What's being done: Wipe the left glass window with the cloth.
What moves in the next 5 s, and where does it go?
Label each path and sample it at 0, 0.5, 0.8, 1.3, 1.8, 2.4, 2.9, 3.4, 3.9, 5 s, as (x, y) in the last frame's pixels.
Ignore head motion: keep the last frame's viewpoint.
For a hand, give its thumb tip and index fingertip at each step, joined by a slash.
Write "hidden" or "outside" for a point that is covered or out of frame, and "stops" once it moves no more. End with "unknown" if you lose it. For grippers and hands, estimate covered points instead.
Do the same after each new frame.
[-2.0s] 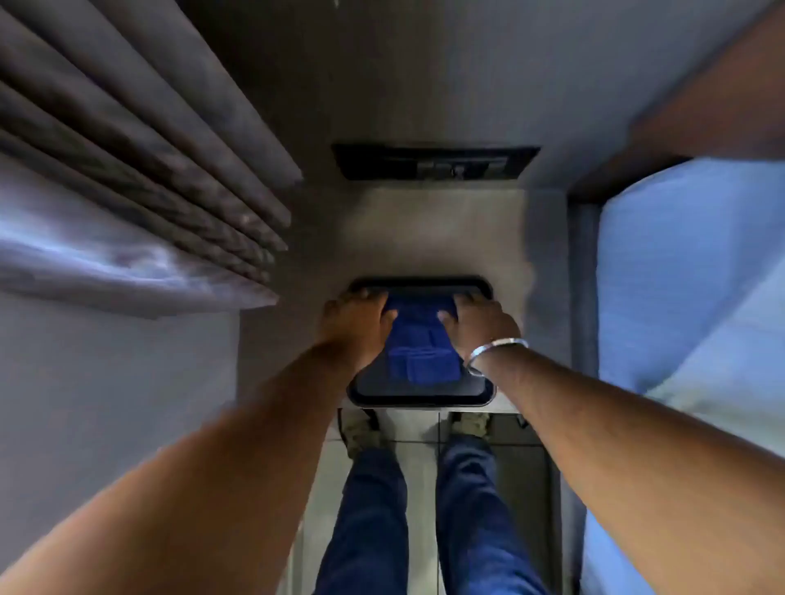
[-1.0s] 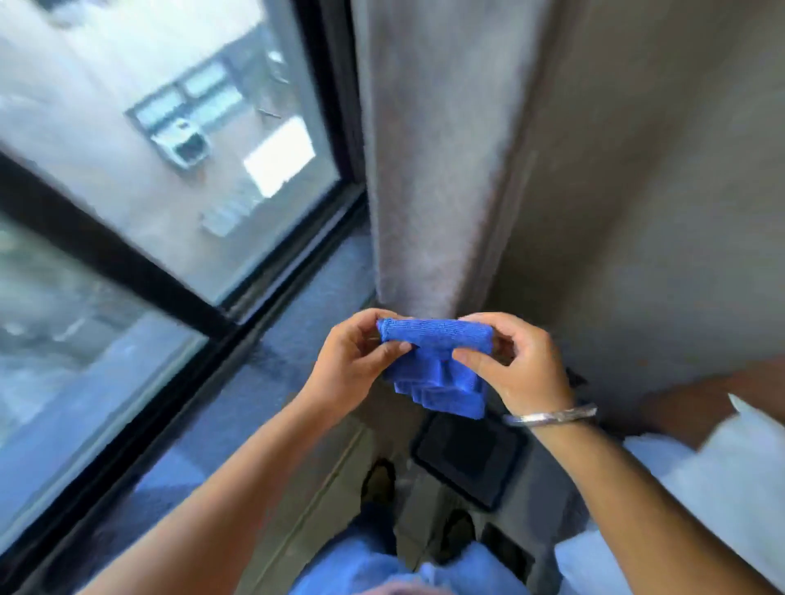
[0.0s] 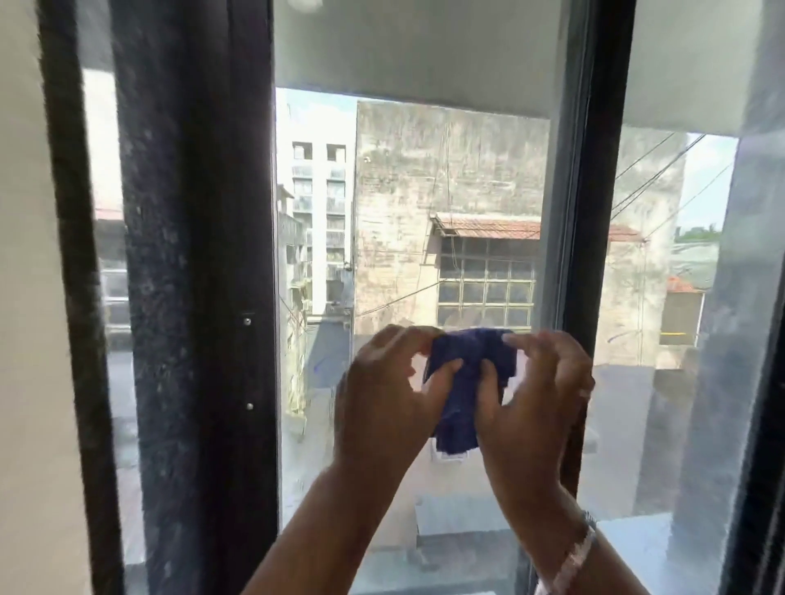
blue folded cloth: (467, 380) (463, 364) (418, 348) (413, 382) (393, 391) (455, 383) (440, 354) (439, 340) (400, 321) (426, 402)
left hand: (451, 363)/(443, 339) (375, 234)/(367, 178) (370, 233)/(368, 177) (374, 233)/(369, 179) (374, 236)/(370, 181) (373, 235)/(369, 181) (373, 234)/(371, 183) (375, 227)/(376, 170) stops
right hand: (490, 357)/(505, 335) (445, 374)/(478, 325) (393, 361)/(405, 310) (385, 394)/(395, 343) (369, 414)/(363, 369) (443, 394)/(434, 353) (424, 363)/(419, 322) (425, 346)/(422, 301) (374, 325)/(380, 276) (409, 418)/(392, 382)

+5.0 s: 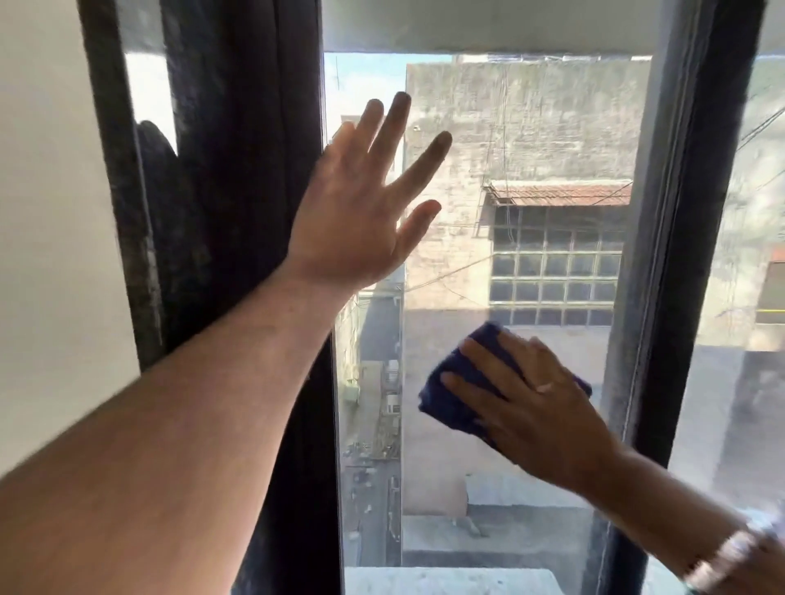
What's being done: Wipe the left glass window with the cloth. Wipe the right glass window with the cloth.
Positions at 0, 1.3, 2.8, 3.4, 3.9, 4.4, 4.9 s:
blue folded cloth: (488, 383) (515, 350) (540, 329) (549, 312) (475, 429) (542, 433) outside
left hand: (434, 193)/(436, 128) (383, 323)/(348, 263) (379, 322)/(349, 264) (377, 325)/(348, 269) (430, 410)/(412, 350) (535, 413)/(507, 393) outside
right hand: (469, 399)/(451, 360) (495, 359)/(488, 313) (517, 333)/(525, 286) (513, 311)/(533, 256) (478, 441)/(473, 382) (549, 428)/(553, 381) outside

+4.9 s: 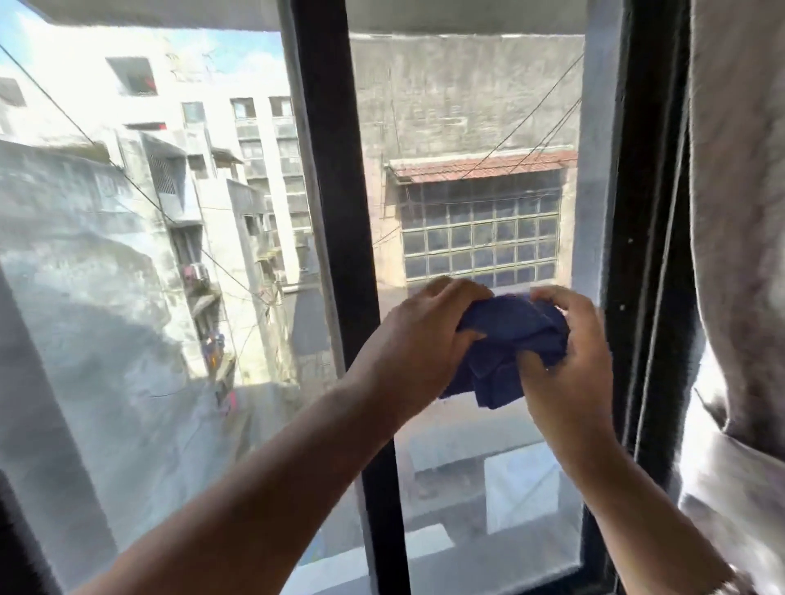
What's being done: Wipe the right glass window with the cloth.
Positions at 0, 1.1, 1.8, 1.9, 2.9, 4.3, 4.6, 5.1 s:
blue folded cloth: (507, 346) (547, 246) (540, 292) (560, 254) (493, 314) (494, 268) (449, 319) (473, 323)
left hand: (471, 322)/(488, 292) (469, 230)/(457, 146) (473, 226)/(459, 140) (472, 225)/(459, 140) (469, 227)/(460, 146) (402, 232)/(357, 160) (404, 230)/(362, 160) (417, 235)/(358, 162)
right hand: (535, 358)/(530, 293) (549, 264)/(580, 218) (541, 303)/(562, 254) (559, 274)/(591, 227) (490, 314)/(508, 275) (491, 279)/(485, 236) (438, 334)/(417, 294) (465, 334)/(450, 297)

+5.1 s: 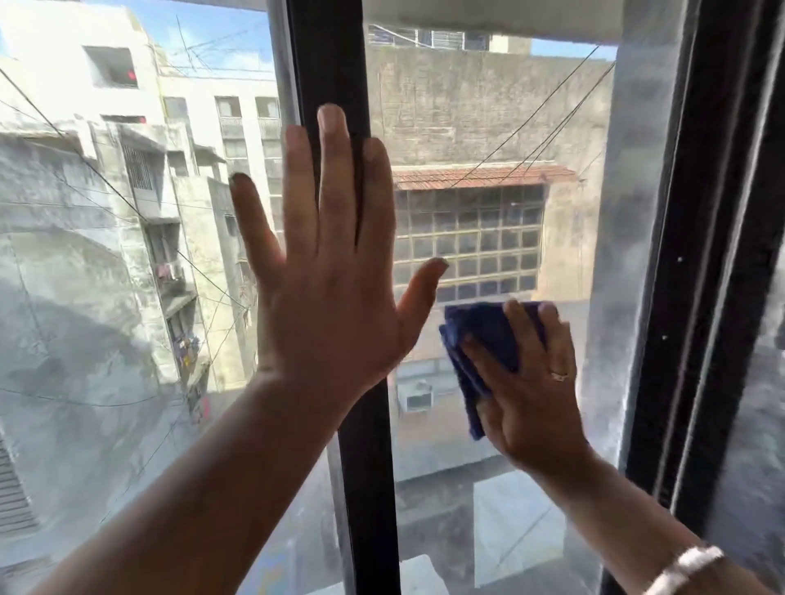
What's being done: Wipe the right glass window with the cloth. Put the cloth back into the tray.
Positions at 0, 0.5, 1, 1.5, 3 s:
blue folded cloth: (493, 356) (513, 307) (581, 311) (600, 213) outside
left hand: (437, 244)/(360, 137) (409, 243)/(342, 137) (419, 247)/(345, 140) (433, 261)/(347, 147) outside
right hand: (482, 369)/(465, 322) (484, 321)/(493, 266) (553, 326)/(557, 280) (574, 237)/(582, 180) outside

